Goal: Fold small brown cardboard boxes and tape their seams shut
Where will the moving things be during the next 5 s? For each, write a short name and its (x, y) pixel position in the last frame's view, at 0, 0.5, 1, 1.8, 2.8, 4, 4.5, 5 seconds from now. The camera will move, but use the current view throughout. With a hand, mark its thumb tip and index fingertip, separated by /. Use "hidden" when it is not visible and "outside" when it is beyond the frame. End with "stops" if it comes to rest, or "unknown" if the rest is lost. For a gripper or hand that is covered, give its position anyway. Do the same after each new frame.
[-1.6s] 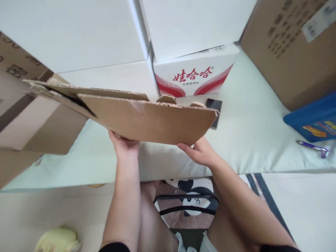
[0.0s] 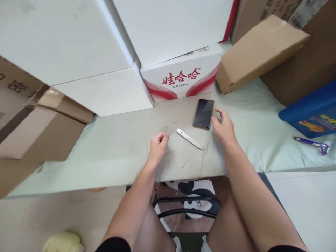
small brown cardboard box: (45, 133) (45, 133) (45, 133) (59, 140) (188, 176) (196, 164) (193, 164) (192, 172)
left hand: (168, 136)/(164, 143) (147, 153)/(138, 164) (50, 176)/(41, 180) (26, 168)/(16, 174) (150, 228)/(135, 235) (146, 192)/(164, 166) (153, 199)/(161, 162) (154, 231)/(155, 171)
right hand: (214, 117)/(214, 109) (160, 172)/(159, 160) (132, 176)/(133, 165) (133, 176)/(134, 165) (241, 207)/(229, 192) (231, 184)/(226, 161) (235, 208)/(223, 183) (237, 228)/(233, 196)

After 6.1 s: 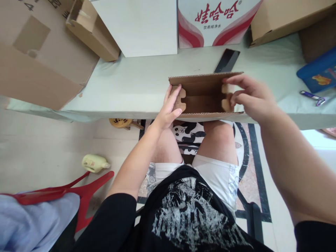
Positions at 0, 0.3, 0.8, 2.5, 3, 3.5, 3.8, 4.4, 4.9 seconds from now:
small brown cardboard box: (206, 94) (205, 96) (203, 94) (200, 128) (199, 107) (198, 101) stops
left hand: (181, 113)/(182, 86) (180, 107)/(183, 87) (185, 100)/(177, 83) (175, 106)/(175, 102) (171, 92)/(176, 98) (170, 95)/(171, 99) (176, 81)/(176, 76) (199, 96)/(198, 89) (198, 93)/(197, 88)
right hand: (231, 101)/(223, 84) (228, 91)/(220, 93) (216, 102)/(230, 79) (223, 107)/(218, 109) (236, 113)/(232, 81) (219, 92)/(219, 87) (215, 91)/(215, 87) (222, 90)/(217, 86) (214, 94)/(212, 92)

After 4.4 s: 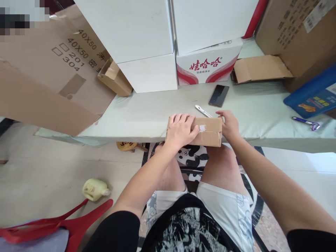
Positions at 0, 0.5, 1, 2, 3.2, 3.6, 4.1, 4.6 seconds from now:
white utility knife: (203, 111) (202, 111) (211, 110) (217, 107) (209, 109) (207, 107) (212, 108) (209, 110)
right hand: (218, 118)/(214, 114) (212, 121)/(210, 119) (215, 118)/(217, 119) (202, 116)/(203, 117) (198, 118)/(199, 121) (199, 115)/(201, 120) (201, 111)/(203, 116) (199, 115)/(200, 119)

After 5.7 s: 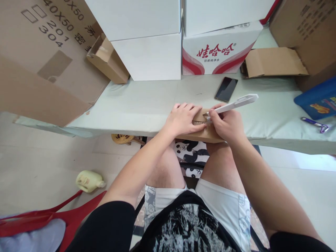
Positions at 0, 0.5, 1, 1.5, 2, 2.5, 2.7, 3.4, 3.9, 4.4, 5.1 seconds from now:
small brown cardboard box: (200, 125) (200, 125) (199, 125) (199, 125) (199, 125) (199, 125) (199, 125) (197, 125) (198, 124) (197, 116) (203, 126)
white utility knife: (233, 105) (233, 105) (234, 105) (234, 105) (235, 105) (235, 104) (235, 104) (231, 102) (232, 102) (268, 121) (246, 118)
left hand: (205, 124)/(200, 111) (205, 124)/(200, 111) (205, 124)/(201, 111) (205, 123)/(201, 111) (205, 124)/(201, 111) (202, 127)/(201, 111) (202, 127)/(201, 111) (181, 141)/(183, 107) (179, 137)/(184, 109) (173, 116)/(176, 102) unknown
right hand: (209, 111)/(209, 115) (209, 111)/(209, 115) (209, 111)/(210, 115) (209, 111)/(210, 115) (210, 110)/(210, 114) (211, 110)/(211, 117) (211, 110)/(211, 117) (212, 108)/(209, 116) (211, 107)/(211, 116) (251, 111)/(255, 107) (229, 113)/(235, 108)

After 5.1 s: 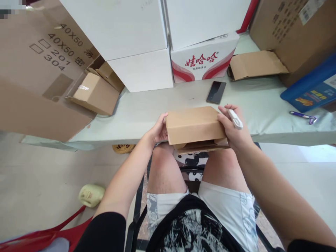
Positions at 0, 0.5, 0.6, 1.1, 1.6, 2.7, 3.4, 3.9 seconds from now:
small brown cardboard box: (196, 129) (201, 125) (201, 123) (201, 122) (201, 122) (198, 122) (197, 122) (195, 123)
white utility knife: (233, 118) (224, 115) (224, 111) (222, 109) (236, 103) (227, 110) (220, 108) (216, 109)
right hand: (217, 115)/(223, 109) (208, 116)/(212, 111) (207, 113)/(212, 109) (205, 111)/(210, 107) (218, 100)/(223, 102) (207, 101)/(203, 106) (203, 106)/(201, 114) (199, 109)/(201, 117)

